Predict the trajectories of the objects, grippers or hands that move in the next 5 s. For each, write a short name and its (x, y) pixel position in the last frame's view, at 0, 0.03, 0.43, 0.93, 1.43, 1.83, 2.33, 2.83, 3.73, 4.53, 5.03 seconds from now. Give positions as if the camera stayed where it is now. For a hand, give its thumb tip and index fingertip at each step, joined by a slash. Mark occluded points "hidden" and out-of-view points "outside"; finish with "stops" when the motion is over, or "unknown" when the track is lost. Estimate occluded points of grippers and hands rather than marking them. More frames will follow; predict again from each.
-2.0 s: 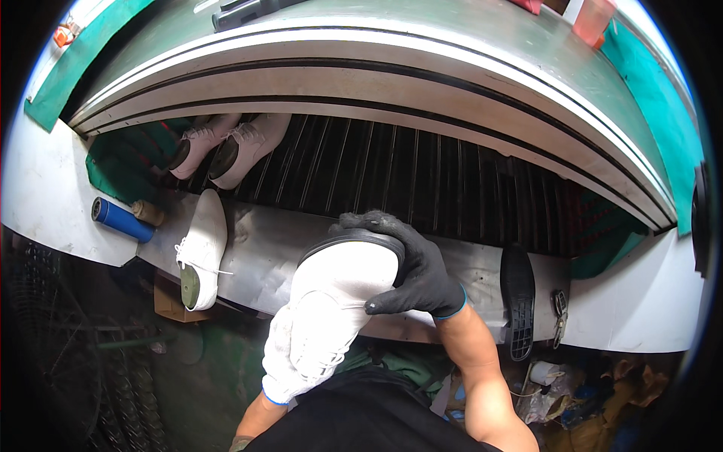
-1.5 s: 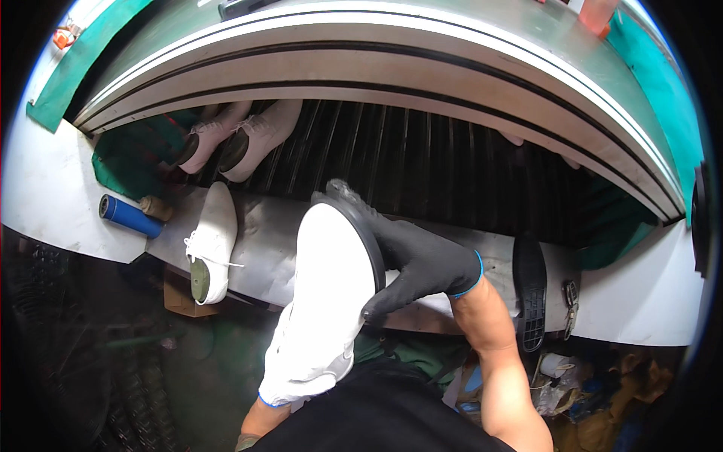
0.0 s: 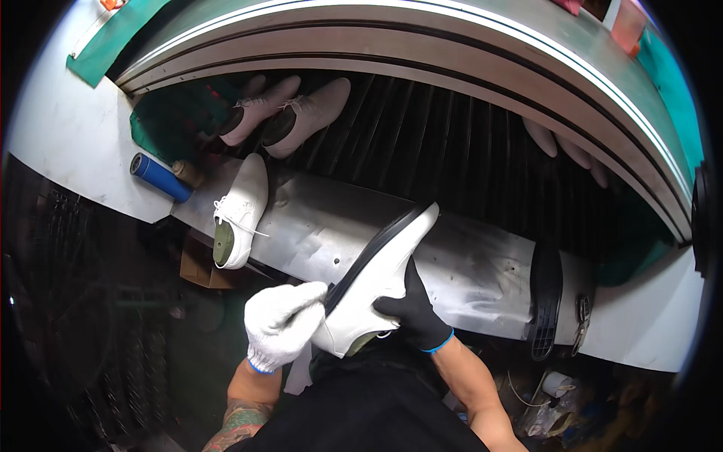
white lace-up shoe: (373, 288) (372, 289) (364, 305) (375, 303) (357, 286) (398, 267) (390, 252) (405, 236) (368, 300) (376, 277) (370, 304)
black rubber sole: (371, 251) (370, 253) (363, 256) (369, 261) (335, 242) (366, 240) (344, 236) (337, 223) (318, 317) (342, 280) (333, 301)
left hand: (321, 303)/(325, 283) (321, 300)/(323, 278) (354, 298)/(363, 247) (357, 304)/(351, 265) (352, 305)/(305, 209) (328, 299)/(308, 252) (349, 298)/(341, 176) (292, 208)/(316, 148) (315, 370)/(336, 287) (335, 306)/(332, 274) (335, 224)/(335, 210)
right hand: (373, 303)/(381, 245) (372, 307)/(383, 246) (363, 342)/(368, 262) (388, 313)/(377, 261) (372, 308)/(369, 271) (474, 240)/(451, 231) (385, 294)/(397, 196) (416, 257)/(428, 171) (376, 321)/(371, 269) (393, 310)/(377, 283) (385, 362)/(383, 310)

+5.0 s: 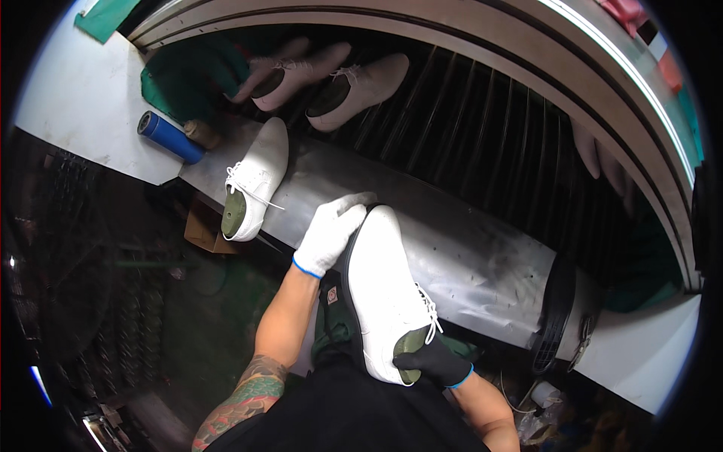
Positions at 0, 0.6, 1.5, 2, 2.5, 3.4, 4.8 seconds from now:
white lace-up shoe: (386, 296) (398, 266) (370, 292) (435, 279) (481, 183) hidden (508, 114)
black rubber sole: (348, 288) (371, 190) (400, 310) (397, 282) hidden hidden hidden
white lace-up shoe: (359, 92) (359, 92) (359, 92) (359, 92) (359, 92) (359, 92) (344, 150)
left hand: (359, 207)/(360, 191) (380, 254)/(388, 166) (342, 318)/(368, 277) (390, 277)/(388, 273) (361, 247)/(354, 241) (373, 250)/(364, 241) (316, 218)/(353, 191)
right hand: (394, 358)/(397, 301) (399, 329)/(408, 280) (419, 268)/(414, 281) (438, 349)/(432, 307) (502, 215)/(505, 185) (409, 63)/(420, 50) (462, 190)/(469, 173)

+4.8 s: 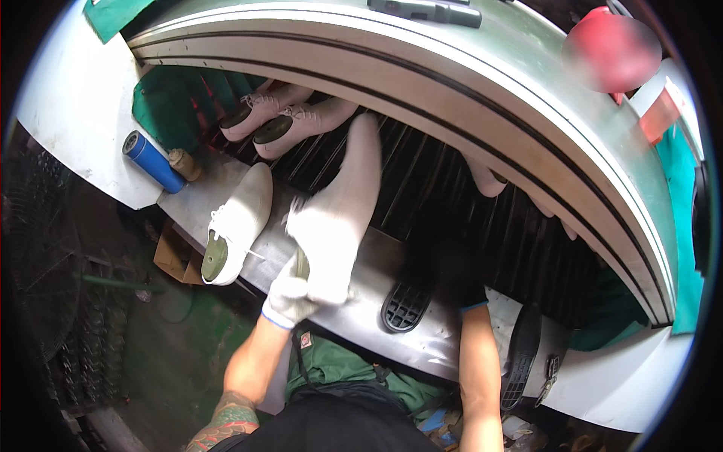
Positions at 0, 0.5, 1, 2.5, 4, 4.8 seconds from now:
white lace-up shoe: (339, 215) (331, 305) (373, 325) (337, 306) (360, 351) (361, 336)
black rubber sole: (418, 271) (386, 244) (424, 269) (382, 288) (360, 307) (356, 266)
left hand: (301, 272)/(337, 247) (326, 380)/(306, 311) (342, 364)/(330, 326) (316, 369)/(322, 309) (350, 352)/(349, 306) (364, 302)/(351, 250)
right hand: (436, 245)/(444, 229) (400, 246)/(398, 236) (419, 344)/(424, 245) (355, 347)/(379, 264) (365, 360)/(358, 307) (349, 354)/(386, 286)

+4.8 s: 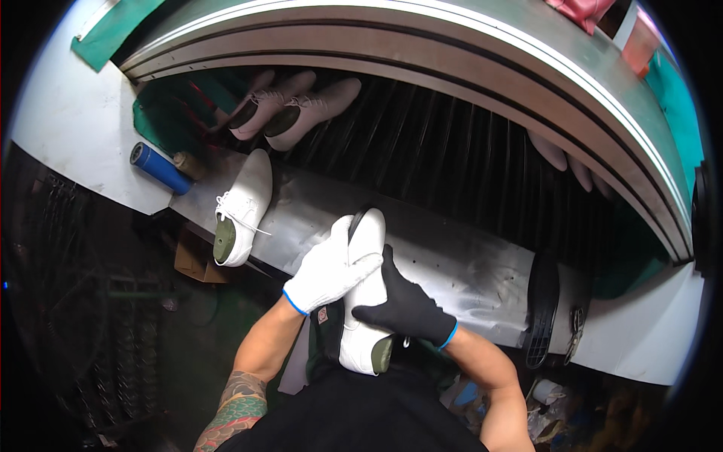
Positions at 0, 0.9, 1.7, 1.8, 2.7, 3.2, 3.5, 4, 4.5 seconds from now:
white lace-up shoe: (366, 294) (432, 247) (406, 253) (405, 256) (366, 311) (376, 319) (374, 286) (334, 283) (326, 292)
black rubber sole: (352, 226) (405, 232) (359, 238) (367, 239) (333, 317) (340, 314) (343, 271) (329, 232) (316, 249)
left hand: (365, 261)/(346, 211) (363, 307)/(355, 243) (344, 255)/(353, 155) (345, 260)/(363, 158) (324, 377)/(321, 332) (335, 395)/(319, 374) (346, 310)/(341, 286) (279, 271)/(285, 210) (275, 299)/(294, 233)
right hand: (357, 314)/(387, 245) (452, 237)/(470, 193) (401, 281)/(416, 189) (396, 287)/(414, 192) (380, 341)/(359, 287) (402, 325)/(375, 304) (382, 325)/(369, 294) (377, 336)/(377, 291) (363, 337)/(342, 294)

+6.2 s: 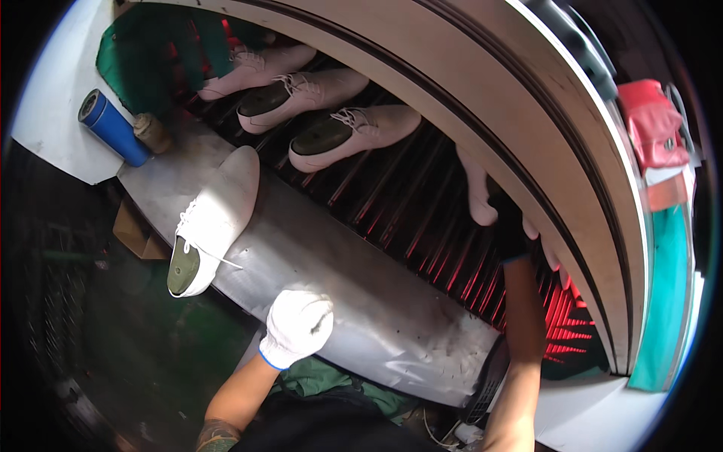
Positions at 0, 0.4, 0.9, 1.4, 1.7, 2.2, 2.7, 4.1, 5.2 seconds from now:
white lace-up shoe: (354, 136) (354, 136) (354, 136) (365, 136) (371, 142) (371, 185) (309, 358) (416, 403) (398, 405)
black rubber sole: hidden hidden hidden (403, 281) (396, 278) (390, 272) (367, 284) (453, 339) (414, 345)
left hand: (324, 311)/(330, 306) (330, 316)/(332, 309) (324, 310)/(326, 302) (326, 164)/(317, 127) (326, 169)/(322, 124) (315, 186)/(336, 174) (276, 341)/(320, 336) (329, 386)/(329, 357) (311, 419)/(301, 356)
right hand: (497, 231)/(511, 209) (431, 149)/(450, 130) (443, 156)/(459, 137) (387, 369)/(388, 345) (416, 271)/(426, 258) (419, 252)/(433, 234) (399, 282)/(390, 276) (414, 401)/(471, 338) (393, 384)/(402, 301)

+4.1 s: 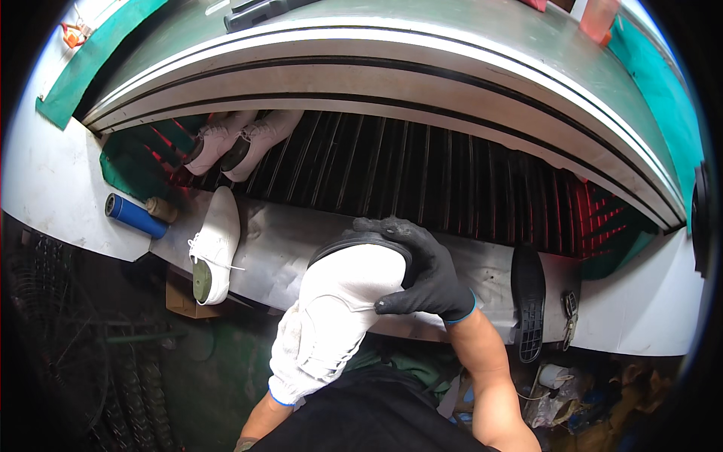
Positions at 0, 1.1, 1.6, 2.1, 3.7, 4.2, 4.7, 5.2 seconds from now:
white lace-up shoe: (342, 307) (310, 303) (315, 309) (326, 295) (333, 316) (349, 302) (390, 251) (388, 255)
black rubber sole: (367, 240) (345, 261) (350, 285) (362, 273) (310, 260) (301, 270) (344, 248) (291, 257)
left hand: (337, 348)/(319, 313) (313, 374)/(297, 318) (310, 365)/(313, 321) (335, 372)/(323, 325) (319, 310)/(291, 257) (292, 331)/(242, 279) (340, 324)/(317, 249) (246, 250)/(268, 192)
right hand: (375, 323)/(375, 230) (328, 297)/(325, 229) (338, 317)/(340, 244) (358, 334)/(370, 259) (330, 361)/(349, 276) (401, 302)/(386, 281) (386, 274)/(410, 202) (370, 285)/(406, 206)

